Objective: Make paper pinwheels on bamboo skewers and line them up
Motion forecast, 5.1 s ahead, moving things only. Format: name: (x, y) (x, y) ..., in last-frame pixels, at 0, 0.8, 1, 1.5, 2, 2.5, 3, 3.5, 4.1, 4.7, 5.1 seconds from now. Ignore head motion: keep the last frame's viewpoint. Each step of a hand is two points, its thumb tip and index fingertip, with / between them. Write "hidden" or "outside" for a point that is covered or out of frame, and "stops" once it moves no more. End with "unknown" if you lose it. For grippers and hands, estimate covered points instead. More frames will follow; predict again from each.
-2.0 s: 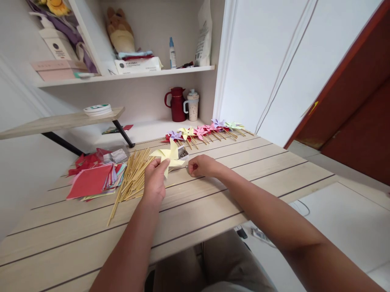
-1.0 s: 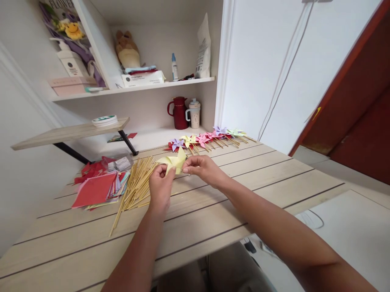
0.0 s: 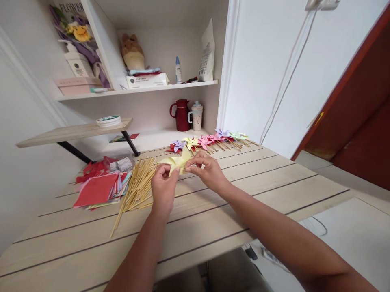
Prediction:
right hand: (185, 168)/(185, 169) (184, 169)/(185, 169) (184, 168)/(186, 169) (185, 168)/(187, 169) (186, 167)/(189, 170) (185, 167)/(188, 170) (185, 165)/(189, 166) (185, 166)/(194, 156) (185, 166)/(188, 169) stops

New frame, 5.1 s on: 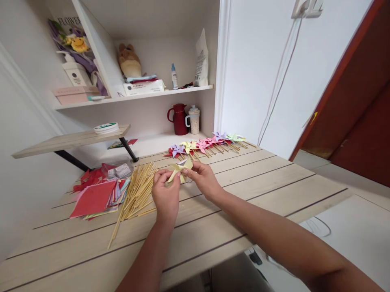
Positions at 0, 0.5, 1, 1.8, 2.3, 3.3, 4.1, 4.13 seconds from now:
pale yellow paper pinwheel: (180, 170) (181, 172) (182, 181) (182, 172) (187, 178) (196, 158) (194, 161) (194, 161)
left hand: (178, 173)/(178, 174) (178, 173)/(178, 177) (178, 177)/(175, 173) (178, 175)/(178, 175) (173, 180)/(182, 175) (169, 177)/(168, 167) (149, 208)/(152, 208) (149, 207)/(152, 208)
right hand: (182, 170)/(186, 176) (184, 172)/(185, 174) (192, 173)/(184, 177) (182, 174)/(183, 171) (187, 173)/(183, 175) (197, 157)/(199, 158) (193, 162)/(194, 161) (193, 162)/(194, 162)

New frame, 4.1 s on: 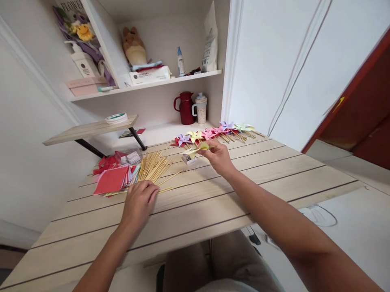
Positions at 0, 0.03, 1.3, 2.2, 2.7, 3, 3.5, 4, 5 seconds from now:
pale yellow paper pinwheel: (197, 149) (197, 149) (199, 141) (209, 136) (206, 138) (208, 139) (215, 136) (210, 137) (208, 139)
bamboo skewer: hidden hidden (192, 171) (196, 177) (194, 169) (193, 169) (194, 192) (195, 192) (198, 187)
left hand: (156, 190)/(159, 190) (157, 189)/(160, 190) (189, 173)/(190, 175) (192, 174)/(194, 177) (191, 171)/(193, 173) (192, 170)/(194, 174) (192, 168)/(196, 164) (195, 194)/(198, 200) (197, 185)/(198, 190)
right hand: (196, 150)/(197, 150) (196, 151)/(197, 150) (199, 145)/(201, 142) (206, 138)/(210, 139) (203, 141)/(207, 143) (204, 141)/(208, 144) (211, 138)/(216, 141) (208, 140)/(212, 141) (206, 142)/(210, 143)

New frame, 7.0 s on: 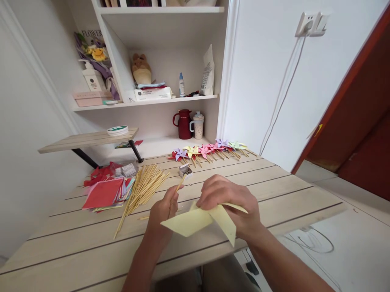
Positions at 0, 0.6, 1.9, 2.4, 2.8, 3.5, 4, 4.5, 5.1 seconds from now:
pale yellow paper pinwheel: (204, 217) (186, 174) (186, 190) (187, 192) (191, 184) (187, 191) stops
bamboo skewer: (175, 192) (166, 181) (178, 188) (181, 188) (170, 184) (176, 189) (181, 187) (184, 187) (178, 188)
left hand: (177, 194)/(181, 189) (167, 184)/(169, 177) (176, 194)/(181, 190) (180, 195)/(185, 200) (169, 188)/(176, 185) (174, 193)/(184, 193) stops
right hand: (210, 206)/(200, 210) (189, 171)/(188, 172) (189, 186)/(187, 187) (188, 186)/(187, 188) (194, 182)/(195, 182) (191, 187)/(190, 187) stops

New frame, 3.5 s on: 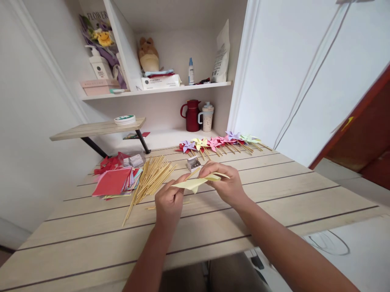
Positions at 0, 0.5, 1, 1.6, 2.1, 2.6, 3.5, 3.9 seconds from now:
bamboo skewer: (185, 180) (190, 179) (193, 179) (187, 179) (183, 177) (194, 180) stops

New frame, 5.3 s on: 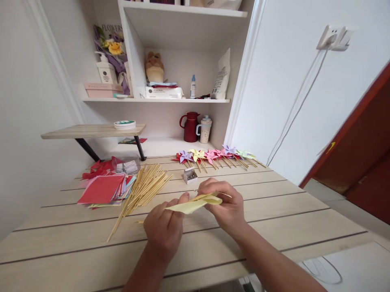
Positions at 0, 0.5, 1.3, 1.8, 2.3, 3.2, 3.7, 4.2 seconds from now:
pale yellow paper pinwheel: (196, 204) (198, 204) (198, 206) (195, 189) (172, 176) (162, 172) (169, 163) (164, 166)
bamboo skewer: (192, 200) (192, 201) (191, 202) (177, 198) (168, 195) (175, 201) (177, 191) (175, 197)
small metal pin: hidden hidden hidden hidden (172, 177) (162, 172) (169, 163) (164, 166)
left hand: (183, 204)/(190, 196) (182, 206)/(189, 198) (183, 206)/(190, 196) (182, 198)/(189, 202) (176, 188)/(179, 192) (176, 186)/(176, 185) (178, 188)/(180, 184) (179, 191)/(178, 190)
right hand: (201, 201)/(203, 194) (201, 200)/(205, 199) (200, 200)/(202, 200) (194, 188)/(198, 187) (201, 174)/(198, 167) (173, 219)/(177, 221) (174, 208)/(178, 214) (174, 208)/(177, 217)

